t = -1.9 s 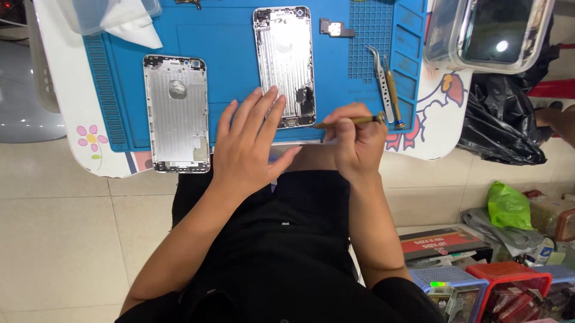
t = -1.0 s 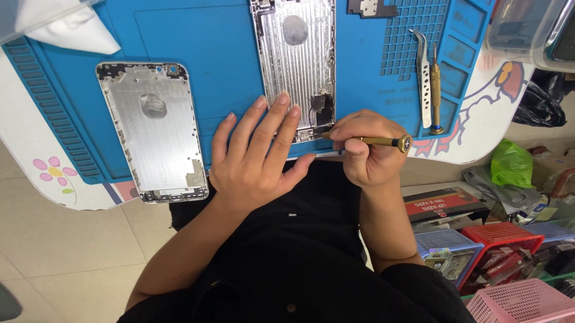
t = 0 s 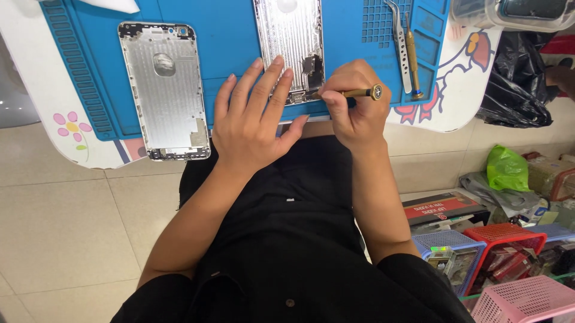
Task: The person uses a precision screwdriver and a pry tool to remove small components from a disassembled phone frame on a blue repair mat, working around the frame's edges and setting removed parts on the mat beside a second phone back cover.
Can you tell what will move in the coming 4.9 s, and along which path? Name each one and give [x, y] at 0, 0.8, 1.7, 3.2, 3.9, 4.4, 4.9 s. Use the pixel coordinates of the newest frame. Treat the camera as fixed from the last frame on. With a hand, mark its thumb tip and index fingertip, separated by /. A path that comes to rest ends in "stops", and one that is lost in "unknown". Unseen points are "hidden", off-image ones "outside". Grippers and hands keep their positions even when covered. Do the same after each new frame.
gold precision screwdriver with cross-marked cap: [346, 93] [314, 104] [329, 96] [315, 87] [331, 95] [358, 85] [387, 64]
silver phone frame with black components: [289, 36] [290, 32] [285, 23] [298, 42] [302, 39] [303, 44] [295, 35]
left hand: [301, 112]/[289, 69] [298, 115]/[285, 75] [311, 117]/[299, 76] [329, 109]/[326, 84] [329, 103]/[326, 95] [313, 109]/[312, 86] [315, 117]/[311, 82]
right hand: [324, 86]/[329, 89] [298, 108]/[289, 82] [317, 108]/[308, 41] [315, 104]/[320, 85] [324, 110]/[328, 86] [339, 94]/[338, 84] [363, 66]/[368, 51]

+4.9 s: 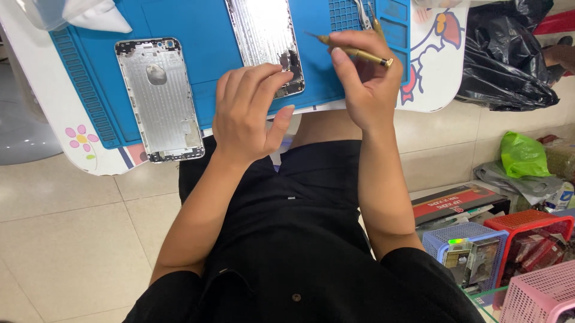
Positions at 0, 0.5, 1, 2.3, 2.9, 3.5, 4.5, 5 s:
gold precision screwdriver with cross-marked cap: [354, 51] [345, 37] [345, 47] [327, 76] [319, 78] [317, 78] [284, 89] [280, 97]
silver phone frame with black components: [267, 36] [264, 23] [263, 27] [271, 46] [275, 45] [275, 47] [271, 44] [270, 45]
left hand: [293, 105]/[286, 75] [296, 78]/[292, 41] [308, 47]/[317, 5] [290, 117]/[269, 69] [283, 108]/[270, 66] [284, 110]/[272, 69] [281, 112]/[266, 74] [280, 111]/[265, 72]
right hand: [334, 55]/[335, 41] [332, 30]/[337, 15] [332, 37]/[335, 21] [310, 74]/[310, 75] [300, 75]/[305, 74] [298, 77]/[302, 75] [267, 96]/[286, 73] [267, 101]/[287, 91]

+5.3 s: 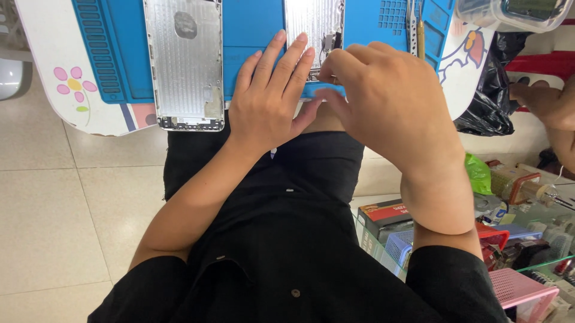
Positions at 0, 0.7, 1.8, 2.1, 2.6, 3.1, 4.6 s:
gold precision screwdriver with cross-marked cap: [331, 78] [332, 74] [355, 81] [388, 81] [417, 33] [416, 33] [423, 45]
silver phone frame with black components: [314, 18] [314, 15] [314, 19] [316, 17] [317, 2] stops
left hand: [313, 94]/[308, 50] [314, 94]/[307, 52] [317, 96]/[314, 50] [318, 98]/[315, 50] [357, 82]/[360, 23] [381, 59]/outside [374, 55]/outside
right hand: [323, 91]/[334, 77] [323, 80]/[327, 54] [350, 88]/[349, 72] [380, 88]/[386, 74] [425, 26]/[420, 22] [418, 26]/[419, 23] [430, 36]/[426, 35]

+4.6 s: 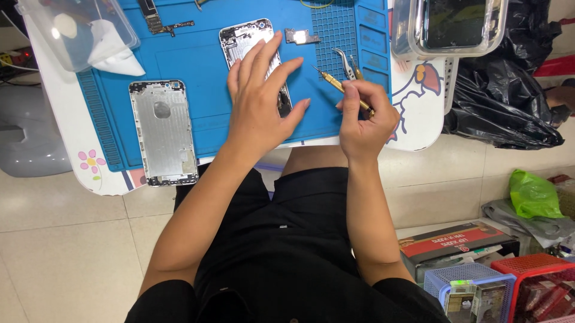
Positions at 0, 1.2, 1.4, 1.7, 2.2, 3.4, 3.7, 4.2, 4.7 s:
gold precision screwdriver with cross-marked cap: [346, 92] [326, 90] [330, 90] [331, 88] [339, 99] [337, 88] [316, 53] [311, 49] [334, 87]
tiny metal bracket: hidden hidden hidden hidden [300, 135] [316, 95] [296, 61] [296, 62] [293, 66]
left hand: [306, 106]/[299, 65] [262, 129]/[258, 128] [265, 128]/[260, 128] [263, 127]/[257, 125] [288, 136]/[285, 133] [269, 140]/[270, 119] [257, 129]/[256, 116] [259, 125]/[258, 109] [260, 129]/[258, 115]
right hand: [349, 85]/[347, 85] [329, 93]/[331, 87] [332, 93]/[335, 86] [333, 92]/[338, 84] [342, 110]/[329, 110] [311, 99]/[315, 94] [296, 64]/[299, 56] [295, 58]/[295, 46] [329, 85]/[323, 73]

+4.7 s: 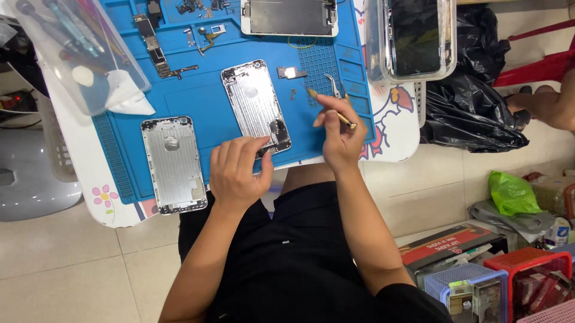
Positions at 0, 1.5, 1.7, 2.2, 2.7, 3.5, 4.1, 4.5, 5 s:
gold precision screwdriver with cross-marked cap: [331, 108] [306, 133] [301, 136] [282, 150] [274, 150] [270, 147] stops
left hand: [267, 149]/[265, 136] [284, 162]/[269, 137] stops
right hand: [327, 106]/[319, 96] [297, 129]/[293, 135] [291, 132]/[293, 138] [265, 158]/[266, 147] [265, 160]/[279, 149] [275, 160]/[259, 134] [275, 155]/[267, 137] [267, 159]/[260, 134] [277, 155]/[256, 140]

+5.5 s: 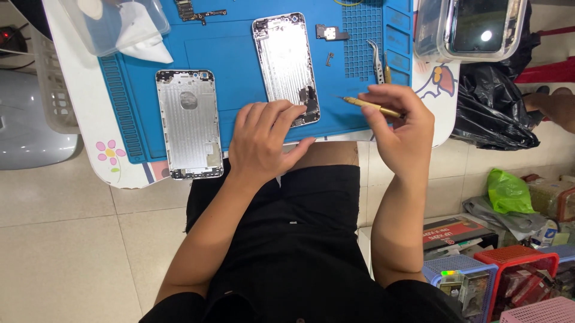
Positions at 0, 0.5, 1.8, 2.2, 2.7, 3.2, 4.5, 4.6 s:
gold precision screwdriver with cross-marked cap: [370, 106] [367, 98] [374, 124] [332, 119] [326, 129] [328, 128] [310, 131] [310, 129]
silver phone frame with black components: [287, 69] [288, 69] [288, 69] [284, 80] [287, 83] stops
left hand: [310, 140]/[301, 108] [351, 130]/[333, 76] [309, 145]/[299, 100] [302, 143]/[285, 110] [300, 141]/[286, 111] [302, 140]/[286, 111] [293, 139]/[285, 111] [295, 139]/[285, 113]
right hand: [360, 110]/[367, 91] [367, 92]/[373, 83] [368, 121]/[373, 113] [325, 115]/[325, 117] [312, 126]/[319, 122] [312, 126]/[318, 123] [295, 143]/[290, 125] [298, 139]/[288, 122]

